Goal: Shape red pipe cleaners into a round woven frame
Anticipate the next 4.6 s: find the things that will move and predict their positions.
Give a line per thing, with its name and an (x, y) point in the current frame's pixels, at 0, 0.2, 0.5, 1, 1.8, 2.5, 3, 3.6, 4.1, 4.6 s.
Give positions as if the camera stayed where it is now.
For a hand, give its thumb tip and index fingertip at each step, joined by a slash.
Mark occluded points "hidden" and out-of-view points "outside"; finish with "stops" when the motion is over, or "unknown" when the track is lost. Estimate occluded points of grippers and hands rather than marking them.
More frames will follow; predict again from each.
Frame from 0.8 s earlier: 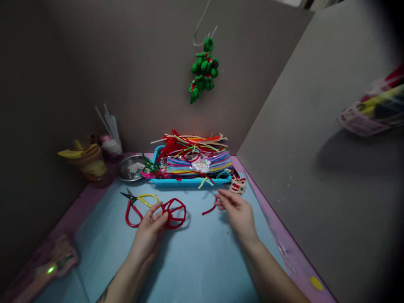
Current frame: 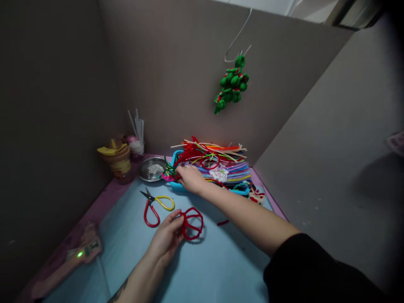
round red pipe cleaner frame: (192, 224) (192, 224) (189, 222) (184, 211) (188, 212) (192, 182) (209, 171) (205, 181) (207, 182) (209, 186)
long red pipe cleaner: hidden (208, 177) (245, 176) (237, 225) (229, 213) (230, 191) (228, 182) (229, 181) (224, 183) hidden
left hand: (184, 217)/(181, 210) (185, 218)/(181, 211) (184, 217)/(177, 205) (193, 221)/(189, 216) (191, 218)/(187, 220) (193, 187)/(189, 190) (213, 180)/(211, 184) (205, 183)/(198, 165) (206, 185)/(198, 164) (211, 191)/(201, 164)
right hand: (179, 179)/(178, 174) (187, 172)/(185, 171) (206, 165)/(203, 166) (203, 220)/(198, 218) (198, 218)/(195, 217) (245, 196)/(240, 183) (217, 182)/(213, 183) (232, 177)/(225, 178) (224, 184)/(218, 186) (219, 186)/(216, 188)

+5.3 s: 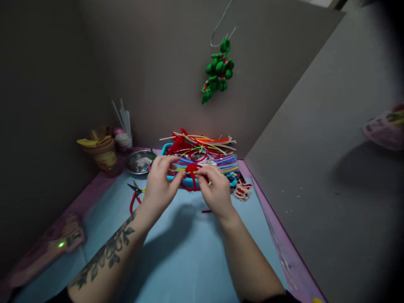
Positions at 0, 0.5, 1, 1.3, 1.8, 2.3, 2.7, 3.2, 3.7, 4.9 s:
round red pipe cleaner frame: (190, 176) (193, 167) (192, 166) (193, 166) (193, 165) (195, 167) (196, 167) (192, 170) (189, 171) (184, 167)
left hand: (184, 172)/(182, 162) (196, 175)/(185, 165) (191, 175)/(186, 161) (188, 177)/(186, 159) (194, 174)/(180, 159) (194, 175)/(179, 159) (192, 180)/(183, 164) (188, 172)/(179, 152) (190, 171)/(181, 158) (188, 174)/(192, 169)
right hand: (199, 174)/(194, 176) (199, 177)/(195, 175) (200, 175)/(196, 175) (197, 175)/(196, 175) (197, 174)/(200, 176) (198, 173)/(204, 174) (199, 173)/(202, 175) (196, 175)/(197, 178) (198, 175)/(193, 174) (193, 176)/(193, 178)

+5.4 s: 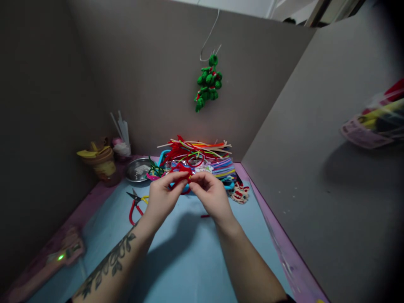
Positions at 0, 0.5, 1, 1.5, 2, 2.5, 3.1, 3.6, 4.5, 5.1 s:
round red pipe cleaner frame: (182, 175) (188, 182) (185, 177) (185, 173) (186, 172) (186, 170) (187, 171) (188, 180) (185, 182) (183, 188)
left hand: (186, 180)/(188, 174) (191, 182)/(191, 176) (189, 184)/(192, 181) (192, 184)/(189, 183) (190, 184)/(188, 184) (188, 185)/(188, 181) (185, 182)/(189, 179) (188, 181)/(192, 174) (189, 185)/(189, 181) (188, 185)/(184, 178)
right hand: (191, 183)/(191, 181) (197, 180)/(197, 181) (197, 179)/(198, 180) (197, 181)/(199, 182) (197, 180)/(199, 182) (195, 183)/(196, 182) (200, 182)/(196, 184) (199, 181)/(197, 182) (196, 181)/(197, 181) (195, 188)/(184, 185)

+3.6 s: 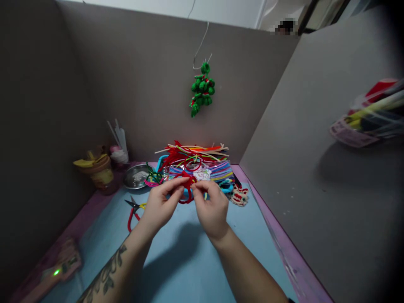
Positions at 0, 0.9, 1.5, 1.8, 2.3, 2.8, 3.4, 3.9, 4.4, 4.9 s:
round red pipe cleaner frame: (185, 186) (182, 188) (181, 194) (179, 187) (179, 195) (183, 200) (184, 191) (182, 191) (181, 184) (187, 179)
left hand: (185, 187)/(189, 180) (186, 191)/(186, 187) (185, 191)/(181, 183) (184, 191)/(185, 185) (183, 192)/(179, 183) (185, 195)/(183, 187) (185, 188)/(186, 181) (181, 187)/(185, 186) (160, 176)/(164, 173) (183, 184)/(179, 174)
right hand: (195, 186)/(194, 188) (192, 187)/(194, 187) (191, 194)/(181, 191) (192, 190)/(185, 192) (195, 192)/(183, 192) (197, 191)/(186, 193) (194, 191)/(187, 189) (190, 191)/(188, 194) (193, 191)/(191, 194) (194, 189)/(192, 191)

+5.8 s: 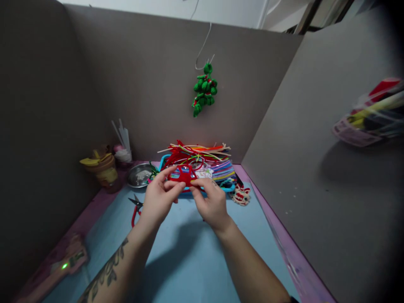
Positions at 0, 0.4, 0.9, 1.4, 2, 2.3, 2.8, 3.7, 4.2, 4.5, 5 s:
long red pipe cleaner: hidden hidden hidden hidden hidden hidden hidden (201, 179) (207, 178) (214, 176) (209, 183)
left hand: (188, 183)/(178, 169) (188, 183)/(180, 173) (186, 183)/(183, 178) (190, 186)/(181, 169) (191, 185)/(180, 167) (187, 181)/(176, 167) (186, 181)/(183, 174) (181, 178)/(172, 167) (180, 179)/(170, 164) (184, 179)/(173, 166) (188, 182)/(177, 166)
right hand: (193, 187)/(190, 187) (198, 184)/(192, 188) (197, 184)/(193, 186) (193, 186)/(190, 186) (194, 185)/(191, 187) (192, 187)/(187, 186) (193, 185)/(189, 186) (204, 180)/(198, 178) (214, 175)/(211, 172) (221, 171)/(222, 171) (209, 172)/(212, 174)

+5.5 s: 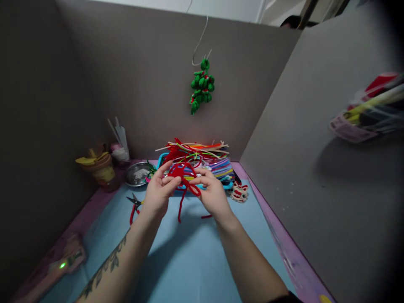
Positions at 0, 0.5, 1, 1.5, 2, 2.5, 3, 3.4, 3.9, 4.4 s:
round red pipe cleaner frame: (181, 174) (173, 170) (168, 168) (180, 172) (183, 173) (184, 174) (179, 175) (170, 168) (163, 167) (176, 172)
long red pipe cleaner: (189, 189) (180, 205) (176, 219) (173, 215) (187, 216) (190, 215) (182, 219) (179, 208) (167, 204) (179, 216)
left hand: (181, 176)/(172, 162) (169, 170)/(160, 160) (168, 170)/(159, 158) (183, 179)/(171, 162) (188, 182)/(177, 165) (190, 183)/(179, 165) (184, 179)/(169, 163) (173, 173)/(156, 159) (167, 170)/(151, 156) (181, 178)/(166, 160)
right hand: (190, 184)/(190, 181) (173, 193)/(178, 185) (183, 211)/(173, 215) (193, 182)/(188, 182) (193, 182)/(189, 184) (193, 181)/(191, 181) (193, 183)/(188, 178) (171, 196)/(178, 191) (172, 203)/(163, 208) (190, 186)/(182, 177)

